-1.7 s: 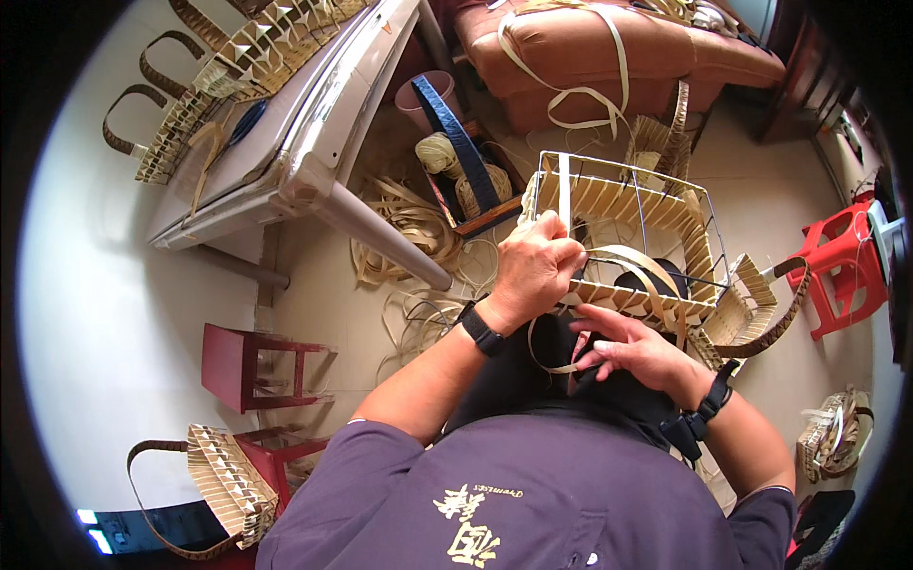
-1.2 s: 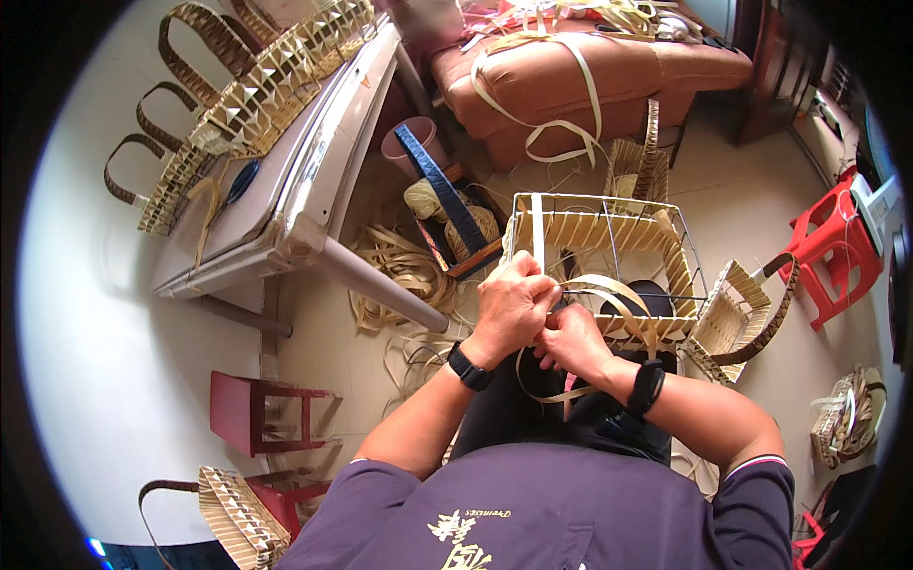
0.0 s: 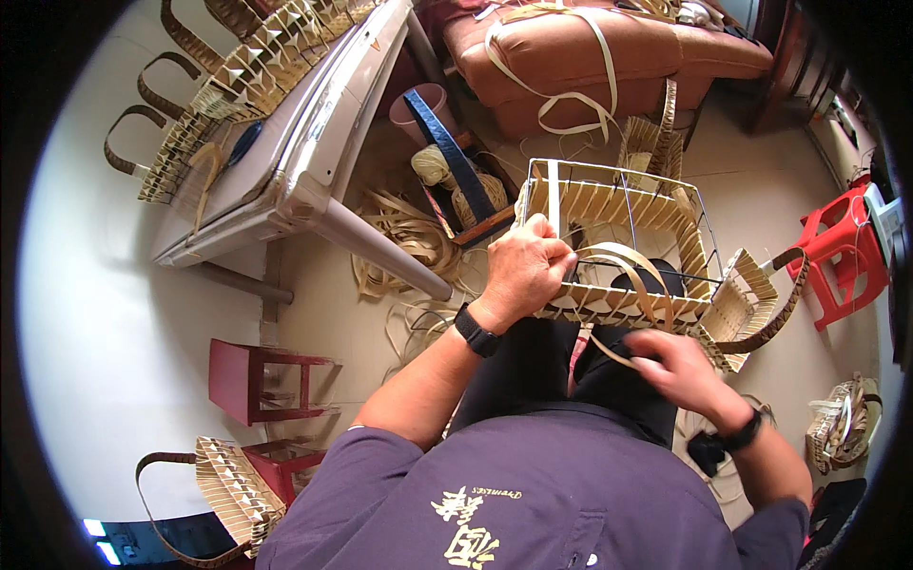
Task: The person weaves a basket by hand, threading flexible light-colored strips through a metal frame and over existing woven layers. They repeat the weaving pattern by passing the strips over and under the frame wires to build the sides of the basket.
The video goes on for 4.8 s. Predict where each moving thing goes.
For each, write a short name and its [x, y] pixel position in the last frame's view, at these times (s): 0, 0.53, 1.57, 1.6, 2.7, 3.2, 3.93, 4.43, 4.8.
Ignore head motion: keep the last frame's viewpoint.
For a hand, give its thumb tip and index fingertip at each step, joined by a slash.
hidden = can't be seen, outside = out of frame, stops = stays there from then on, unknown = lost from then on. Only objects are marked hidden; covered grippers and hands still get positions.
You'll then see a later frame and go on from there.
long light-colored weaving strip: [628, 255] [650, 354] [652, 386] [650, 403] [650, 374] [583, 343] [582, 373] [645, 377] [604, 401]
left hand: [580, 272]/[574, 269] [582, 276]/[576, 274] [575, 268]/[570, 264] [576, 269]/[570, 265] [585, 269]/[579, 266] [570, 270]/[565, 265] [568, 270]/[563, 267] [558, 273]/[555, 269] [558, 270]/[553, 266]
right hand: [651, 370]/[647, 348] [755, 455]/[756, 456] [780, 517]/[784, 510] [778, 514]/[782, 510] [775, 517]/[777, 514] [602, 374]/[596, 381] [627, 392]/[623, 364] [768, 510]/[769, 510] [682, 422]/[679, 415]

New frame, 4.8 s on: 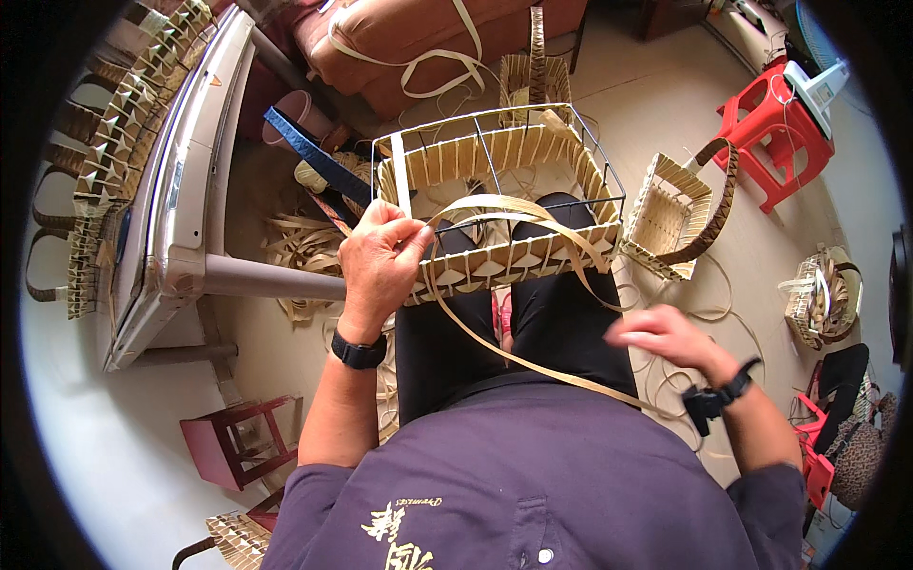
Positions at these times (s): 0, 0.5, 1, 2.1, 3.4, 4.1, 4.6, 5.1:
long light-colored weaving strip: [535, 366] [582, 281] [556, 344] [571, 224] [475, 219] [476, 221] [518, 196] [470, 252]
left hand: [438, 247]/[433, 245] [435, 249]/[431, 246] [439, 242]/[434, 238] [457, 236]/[451, 234] [470, 245]/[462, 247] [470, 255]/[474, 250] [472, 244]/[471, 240] [466, 248]/[468, 243]
right hand: [638, 355]/[635, 348] [694, 329]/[701, 353] [684, 339]/[676, 337] [605, 330]/[583, 304] [520, 206]/[505, 197] [514, 197]/[517, 191] [509, 265]/[506, 216] [485, 261]/[479, 279]

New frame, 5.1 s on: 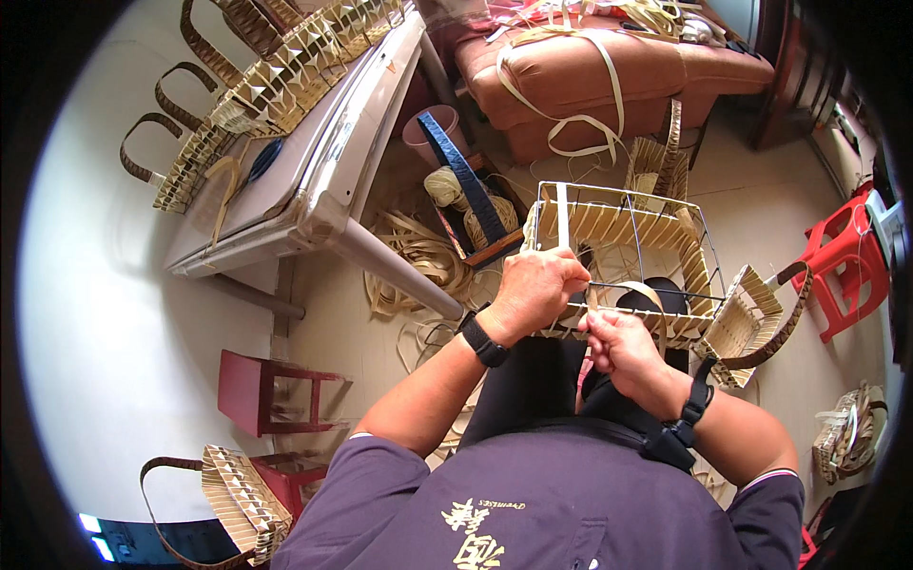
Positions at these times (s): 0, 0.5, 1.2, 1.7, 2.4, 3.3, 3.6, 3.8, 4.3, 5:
partly woven wire-frame basket: [621, 266] [620, 261] [617, 263] [611, 266] [615, 265] [613, 268] [606, 267] [602, 267] [599, 272] [598, 276]
long light-colored weaving strip: [593, 302] [602, 322] [683, 401] [719, 374] [620, 310] [670, 306] [663, 289] [665, 150] [583, 234] [583, 254]
left hand: [592, 298]/[593, 294] [600, 309]/[601, 303] [605, 300]/[602, 300] [604, 292]/[603, 289] [597, 291]/[602, 282] [607, 296]/[600, 294] [610, 243]/[610, 236] [616, 183]/[601, 179] [603, 194]/[595, 200] [590, 211]/[589, 214]
right hand: [602, 314]/[592, 328] [617, 372]/[604, 364] outside/[737, 562] unknown

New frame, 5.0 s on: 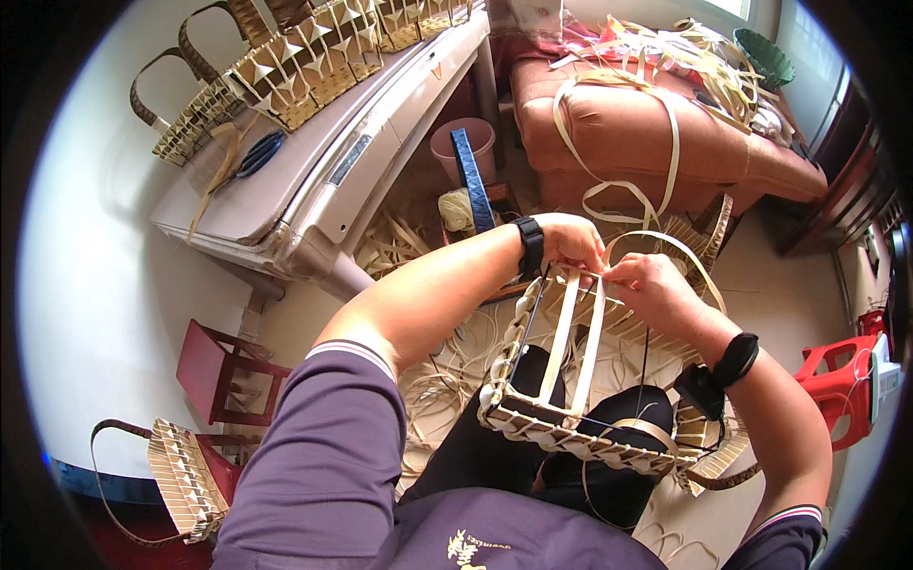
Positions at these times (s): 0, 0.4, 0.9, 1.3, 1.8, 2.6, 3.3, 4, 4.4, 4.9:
partly woven wire-frame basket: [599, 370] [600, 375] [605, 385] [616, 389] [618, 395] [601, 366] [610, 362] [620, 372] stops
long light-colored weaving strip: [592, 342] [592, 351] [606, 353] [629, 353] [635, 356] [602, 344] [602, 343] [582, 393] [589, 386] [576, 397]
left hand: [614, 294]/[611, 296] [621, 288]/[615, 280] [628, 306]/[628, 287] [648, 304]/[648, 291] [651, 305]/[654, 293] [584, 419]/[591, 391] [591, 423]/[595, 398] [576, 455]/[570, 477] [552, 424]/[553, 417] [580, 415]/[585, 408]
right hand: [624, 295]/[616, 285] [621, 293]/[616, 293] [648, 312]/[642, 295] [629, 325]/[627, 296] [636, 315]/[629, 315] [611, 382]/[599, 385] [602, 386]/[596, 385] [593, 428]/[583, 434] [589, 421]/[578, 434] [562, 450]/[546, 461]

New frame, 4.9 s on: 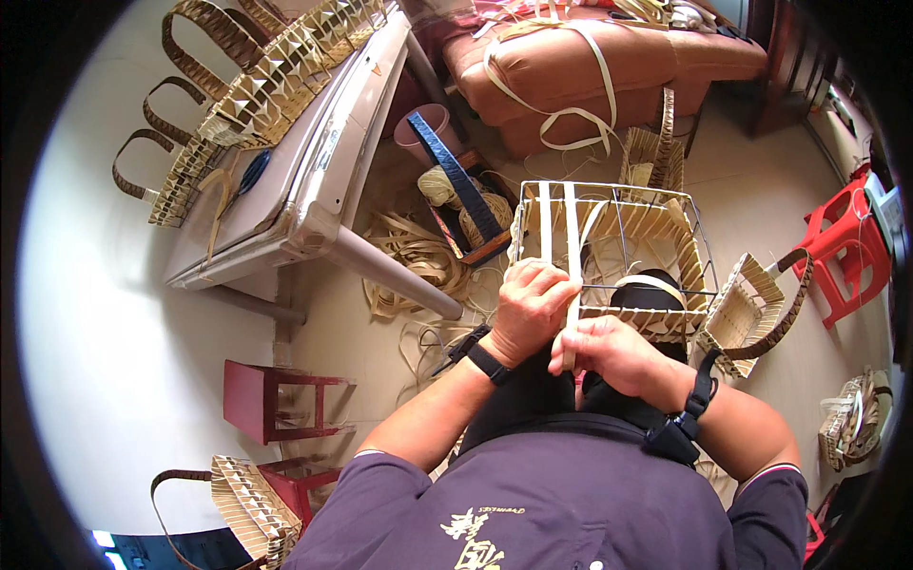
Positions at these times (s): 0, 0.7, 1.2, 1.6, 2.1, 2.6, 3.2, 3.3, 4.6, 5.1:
long light-colored weaving strip: [573, 292] [588, 343] [600, 352] [593, 360] [598, 355] [597, 313] [606, 310] [603, 310] [647, 293] [635, 299]
right hand: [579, 344]/[569, 361] [634, 448]/[604, 419] [694, 332]/[698, 326] [714, 323]/[706, 330] [744, 314]/[740, 312] [702, 173]/[695, 153] [654, 235]/[622, 179] [653, 257]/[618, 196] [646, 346]/[646, 309] [623, 377]/[621, 376]

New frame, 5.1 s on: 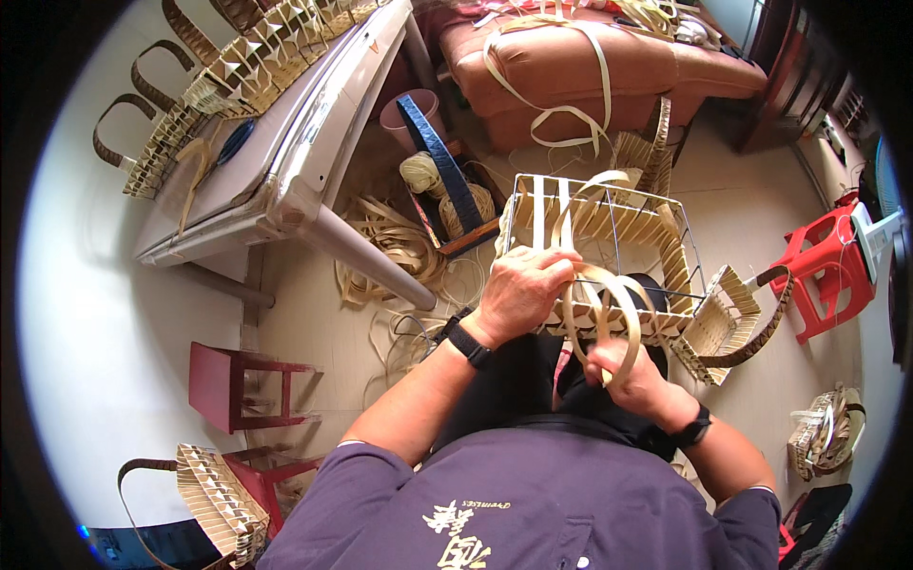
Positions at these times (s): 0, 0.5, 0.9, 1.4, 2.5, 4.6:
long light-colored weaving strip: [621, 299] [635, 320] [625, 333] [634, 335] [594, 325] [598, 324]
right hand: [604, 377]/[602, 376] [658, 424]/[645, 412] [699, 444]/[702, 439] [740, 426]/[742, 421] [618, 368]/[620, 341] [727, 430]/[723, 418]

